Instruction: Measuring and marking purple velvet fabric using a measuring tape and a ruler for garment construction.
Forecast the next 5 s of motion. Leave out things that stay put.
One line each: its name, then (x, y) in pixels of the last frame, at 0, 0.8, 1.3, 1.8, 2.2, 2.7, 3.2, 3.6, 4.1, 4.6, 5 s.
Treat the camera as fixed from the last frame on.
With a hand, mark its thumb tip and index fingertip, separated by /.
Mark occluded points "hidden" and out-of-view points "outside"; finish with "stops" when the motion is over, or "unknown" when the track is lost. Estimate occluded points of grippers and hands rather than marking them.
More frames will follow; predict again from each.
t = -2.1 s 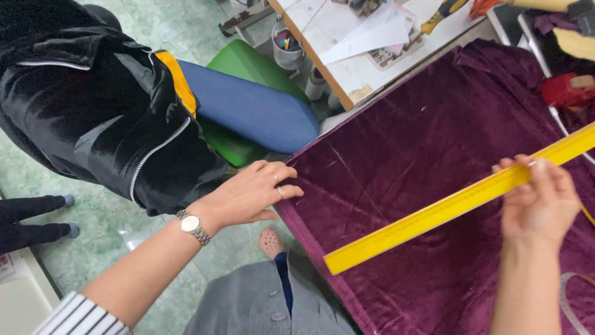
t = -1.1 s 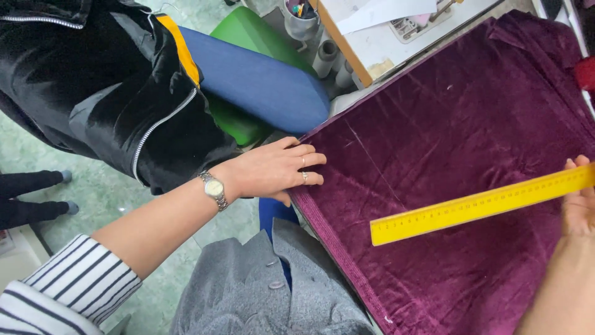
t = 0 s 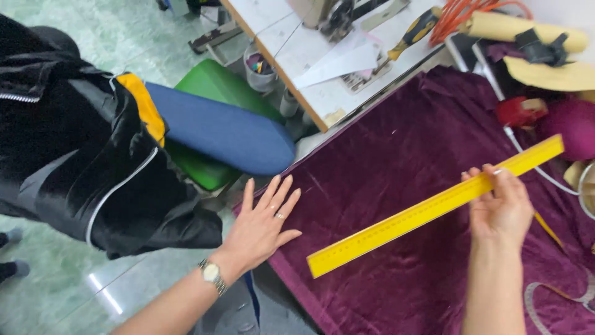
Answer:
yellow ruler: (435, 207) (387, 184) (383, 193) (350, 203) (332, 198) (335, 198) (337, 195) (340, 194) (332, 200) (331, 201) (334, 197)
small white tailor's chalk: (497, 172) (423, 150) (419, 159) (430, 147) (420, 139) (410, 140) hidden hidden hidden hidden hidden
left hand: (302, 233)/(299, 189) (319, 252)/(317, 217) (312, 260)/(311, 229) (279, 275)/(278, 246) (281, 267)/(275, 237) (280, 269)/(272, 239) (273, 273)/(272, 248) (272, 272)/(273, 245) (270, 274)/(275, 249) (268, 276)/(275, 250) (288, 272)/(289, 246)
right hand: (497, 172)/(500, 174) (422, 151)/(427, 151) (419, 157)/(423, 157) (432, 147)/(436, 147) (424, 139)/(423, 139) (415, 138)/(417, 139) (415, 140)/(415, 141) (415, 140)/(415, 141) (413, 141)/(413, 142) stops

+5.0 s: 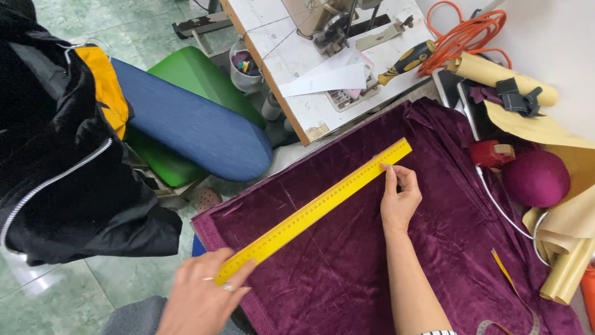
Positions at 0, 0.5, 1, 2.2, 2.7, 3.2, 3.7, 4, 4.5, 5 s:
left hand: (247, 291)/(252, 263) (295, 268)/(303, 244) (297, 263)/(309, 238) (294, 247)/(295, 250) (291, 256)/(295, 256) (296, 262)/(304, 238) (297, 264)/(309, 241) (307, 253)/(315, 232) (315, 249)/(319, 229) (314, 249)/(317, 231)
right hand: (390, 169)/(389, 171) (389, 169)/(389, 171) (341, 170)/(341, 171) (225, 261)/(228, 257) (236, 251)/(239, 247) (278, 222)/(285, 223) (302, 205)/(309, 209) (297, 210)/(305, 214) (297, 211)/(308, 216) (331, 187)/(339, 191)

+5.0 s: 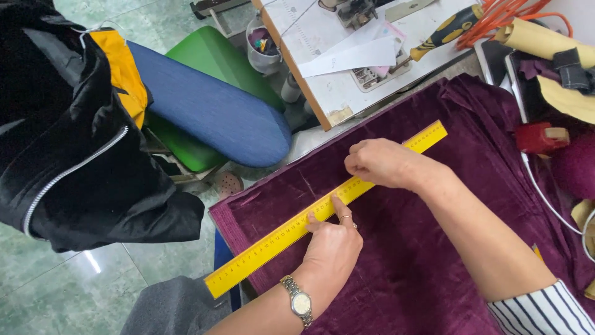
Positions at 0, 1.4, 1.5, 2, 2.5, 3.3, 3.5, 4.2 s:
left hand: (334, 237)/(337, 218) (354, 225)/(363, 200) (357, 224)/(363, 201) (363, 220)/(371, 200) (371, 207)/(375, 190) (368, 207)/(375, 189) (367, 212)/(377, 187) (217, 237)/(211, 220)
right hand: (354, 173)/(361, 177) (373, 160)/(379, 165) (379, 156)/(384, 161) (405, 144)/(402, 149) (399, 146)/(397, 148) (432, 125)/(430, 125) (444, 119)/(440, 123) (452, 255)/(452, 254)

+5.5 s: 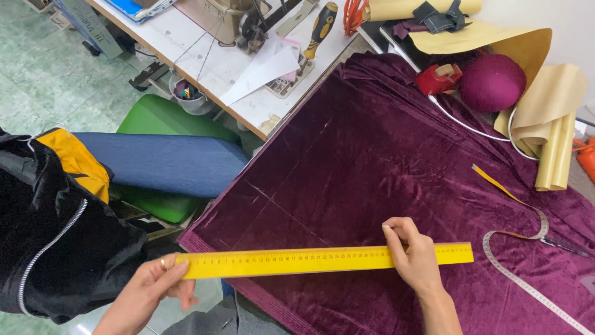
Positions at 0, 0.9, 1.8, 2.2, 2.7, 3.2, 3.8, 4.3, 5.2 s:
yellow ruler: (324, 260) (282, 196) (284, 197) (285, 196) (288, 194) (289, 191) (290, 182) (292, 189) (305, 176)
left hand: (189, 266)/(190, 285) (242, 263)/(230, 239) (247, 266)/(232, 245) (246, 267)/(232, 244) (243, 276)/(226, 263) (240, 274)/(224, 264) (297, 169)/(301, 166) (311, 154)/(324, 133) (312, 139)/(341, 119)
right hand: (387, 230)/(386, 229) (348, 109)/(347, 109) (340, 116)/(338, 114) (339, 116)/(337, 115) (341, 117)/(338, 116) (339, 117)/(339, 116) (338, 117)/(335, 116) (339, 117)/(338, 116) (361, 111)/(360, 113)

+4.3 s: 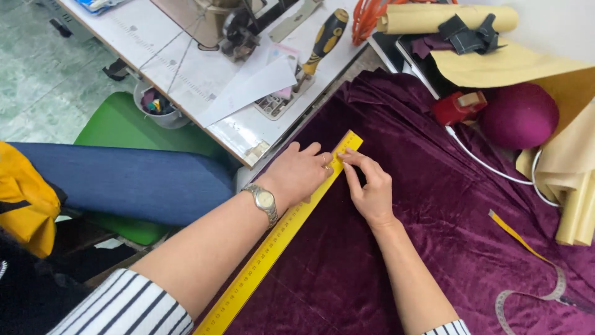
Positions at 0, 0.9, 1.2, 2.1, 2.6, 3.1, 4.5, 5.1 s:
yellow ruler: (282, 237) (300, 219) (303, 216) (299, 221) (297, 223) (297, 227) (287, 236) (273, 265)
small white tailor's chalk: hidden (366, 145) (366, 143) (358, 148) (341, 173) (328, 195) (390, 129) (391, 261)
left hand: (307, 198)/(324, 174) (310, 183)/(346, 157) (311, 181)/(346, 155) (310, 178)/(347, 154) (310, 178)/(346, 154) (311, 179)/(346, 156) (299, 198)/(348, 162) (183, 296)/(176, 269)
right hand: (345, 162)/(343, 160) (369, 146)/(368, 148) (370, 143)/(367, 147) (364, 150)/(360, 152) (346, 174)/(343, 179) (334, 200)/(328, 198) (392, 135)/(388, 132) (395, 264)/(395, 266)

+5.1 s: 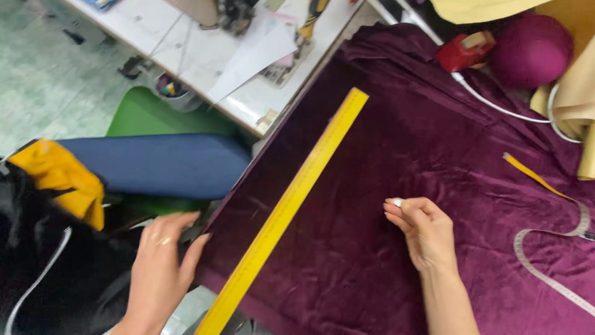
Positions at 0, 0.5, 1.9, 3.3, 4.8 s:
yellow ruler: (284, 212) (289, 202) (337, 274) (336, 334) outside
small white tailor's chalk: (397, 202) (365, 211) hidden (347, 251) (221, 236)
left hand: (207, 240)/(199, 219) (217, 315)/(220, 303) (207, 325)/outside (266, 287)/(280, 293) (261, 284)/(273, 302)
right hand: (401, 204)/(401, 206) (371, 218)/(370, 210) (372, 230)/(369, 231) (350, 261)/(346, 251) (221, 234)/(223, 237)

